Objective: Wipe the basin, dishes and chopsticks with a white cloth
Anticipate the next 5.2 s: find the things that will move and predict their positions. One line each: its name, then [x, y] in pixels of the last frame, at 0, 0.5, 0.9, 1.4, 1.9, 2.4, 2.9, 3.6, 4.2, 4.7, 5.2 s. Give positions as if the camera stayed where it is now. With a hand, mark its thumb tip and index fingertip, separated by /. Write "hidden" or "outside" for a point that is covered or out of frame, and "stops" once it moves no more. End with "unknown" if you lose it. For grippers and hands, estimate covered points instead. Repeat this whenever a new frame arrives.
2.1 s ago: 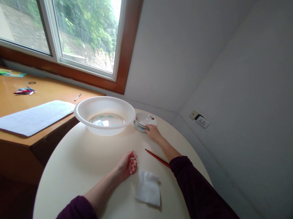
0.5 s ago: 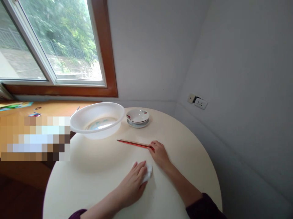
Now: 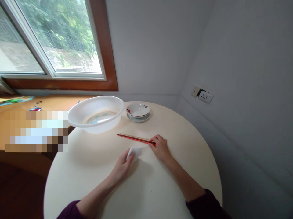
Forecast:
white cloth: [135, 153] [124, 150] [124, 149] [123, 147] [123, 151] [120, 158] [99, 154] [104, 144] [116, 144] [119, 149] [121, 147]
dark brown chopstick: [137, 138] [134, 135] [133, 134] [117, 131] [110, 140] [102, 142] [108, 157] [101, 148] [120, 155] [120, 141] [110, 143]
left hand: [135, 153]/[137, 156] [123, 145]/[125, 142] [118, 142]/[123, 139] [113, 138]/[122, 136] [111, 139]/[122, 142] [114, 137]/[110, 151] [95, 136]/[91, 148] [96, 136]/[105, 135] [111, 137]/[118, 138] [111, 139]/[119, 139] [99, 138]/[119, 140]
right hand: [150, 143]/[149, 142] [150, 142]/[150, 143] [150, 142]/[150, 144] [147, 142]/[147, 145] [128, 153]/[130, 156] [120, 159]/[122, 159] [124, 165]/[126, 172] [130, 164]/[126, 161] [129, 157]/[126, 155] [136, 153]/[133, 158] [131, 156]/[129, 159]

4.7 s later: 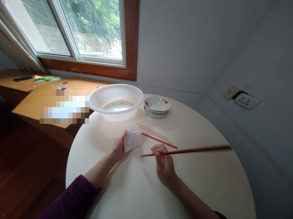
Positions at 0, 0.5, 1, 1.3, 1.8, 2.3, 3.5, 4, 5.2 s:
white cloth: [132, 141] [137, 140] [131, 148] [124, 142] [116, 132] [116, 138] [118, 138] [117, 138] hidden
dark brown chopstick: [183, 151] [137, 138] [130, 143] [134, 150] [133, 150] [172, 122] [188, 129] [184, 130] [183, 128]
left hand: [128, 130]/[136, 132] [119, 127]/[137, 132] [129, 126]/[122, 139] [121, 123]/[115, 135] [119, 126]/[119, 136] [115, 126]/[113, 132] [118, 127]/[115, 131] [118, 128]/[116, 131] unknown
right hand: [157, 152]/[152, 156] [147, 151]/[144, 154] [140, 155]/[138, 160] [141, 157]/[139, 162] [146, 161]/[145, 165] [169, 141]/[166, 132] [181, 130]/[182, 124] [180, 131]/[177, 127] [170, 137]/[168, 136]

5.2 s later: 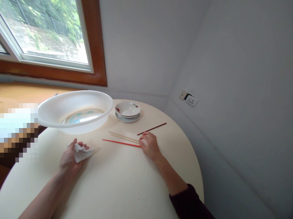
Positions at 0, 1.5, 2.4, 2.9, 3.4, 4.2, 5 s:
white cloth: hidden [93, 158] [75, 151] [96, 154] [97, 152] [99, 165] [78, 151]
red chopstick: [123, 144] [97, 157] [107, 152] [130, 151] [146, 143] [97, 157] [99, 161]
right hand: [141, 139]/[140, 138] [111, 162]/[112, 165] [117, 156]/[117, 155] [119, 152]/[116, 149] [131, 145]/[127, 147] [109, 163]/[112, 166] [113, 167]/[119, 172]

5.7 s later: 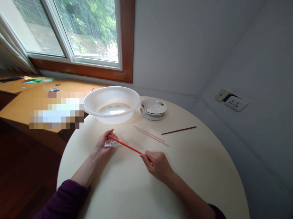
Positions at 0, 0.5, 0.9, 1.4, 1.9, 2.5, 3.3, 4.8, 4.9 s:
white cloth: [110, 143] [116, 145] [117, 145] [115, 138] [115, 138] [120, 142] [125, 148] [127, 152] [127, 152]
red chopstick: [131, 148] [135, 143] [134, 143] [134, 144] [134, 145] [133, 142] [123, 169] [145, 149] [148, 148]
left hand: [114, 130]/[106, 137] [118, 130]/[124, 132] [117, 129]/[123, 134] [119, 129]/[124, 133] [120, 129]/[125, 132] [129, 137]/[133, 138] [133, 142]/[130, 150] [138, 152]/[130, 158] [137, 151]/[130, 158]
right hand: [143, 154]/[148, 163] [145, 150]/[148, 160] [145, 151]/[148, 161] [143, 152]/[144, 160] [143, 153]/[143, 161] [141, 155]/[141, 163] [143, 151]/[141, 156] [170, 136]/[168, 135] [174, 135]/[172, 134]

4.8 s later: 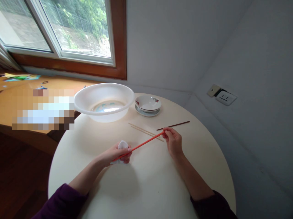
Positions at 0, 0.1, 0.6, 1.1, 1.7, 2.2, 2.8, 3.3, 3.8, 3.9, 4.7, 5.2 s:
red chopstick: [140, 145] [142, 144] [150, 138] [151, 137] [152, 136] [155, 134] [184, 127] [182, 128] [180, 129] stops
left hand: [132, 148]/[125, 155] [132, 148]/[124, 155] [129, 145]/[124, 150] [128, 144]/[123, 150] [130, 143]/[125, 148] [131, 143]/[130, 148] stops
right hand: [165, 131]/[163, 130] [168, 130]/[166, 129] [174, 129]/[172, 128] [174, 129]/[173, 128] [171, 128]/[171, 128] [153, 134]/[152, 134] [179, 127]/[192, 125] [178, 127]/[192, 124] [177, 128]/[184, 123] [176, 128]/[184, 122] [176, 128]/[178, 124] [175, 127]/[176, 128]

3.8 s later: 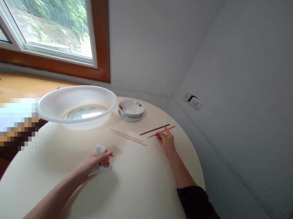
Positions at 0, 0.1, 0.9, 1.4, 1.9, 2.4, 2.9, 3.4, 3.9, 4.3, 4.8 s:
right hand: [158, 131]/[165, 126] [158, 131]/[164, 126] [158, 131]/[160, 128] [156, 131]/[158, 131] [156, 131]/[158, 132] [156, 131]/[157, 132] [157, 132]/[156, 132] stops

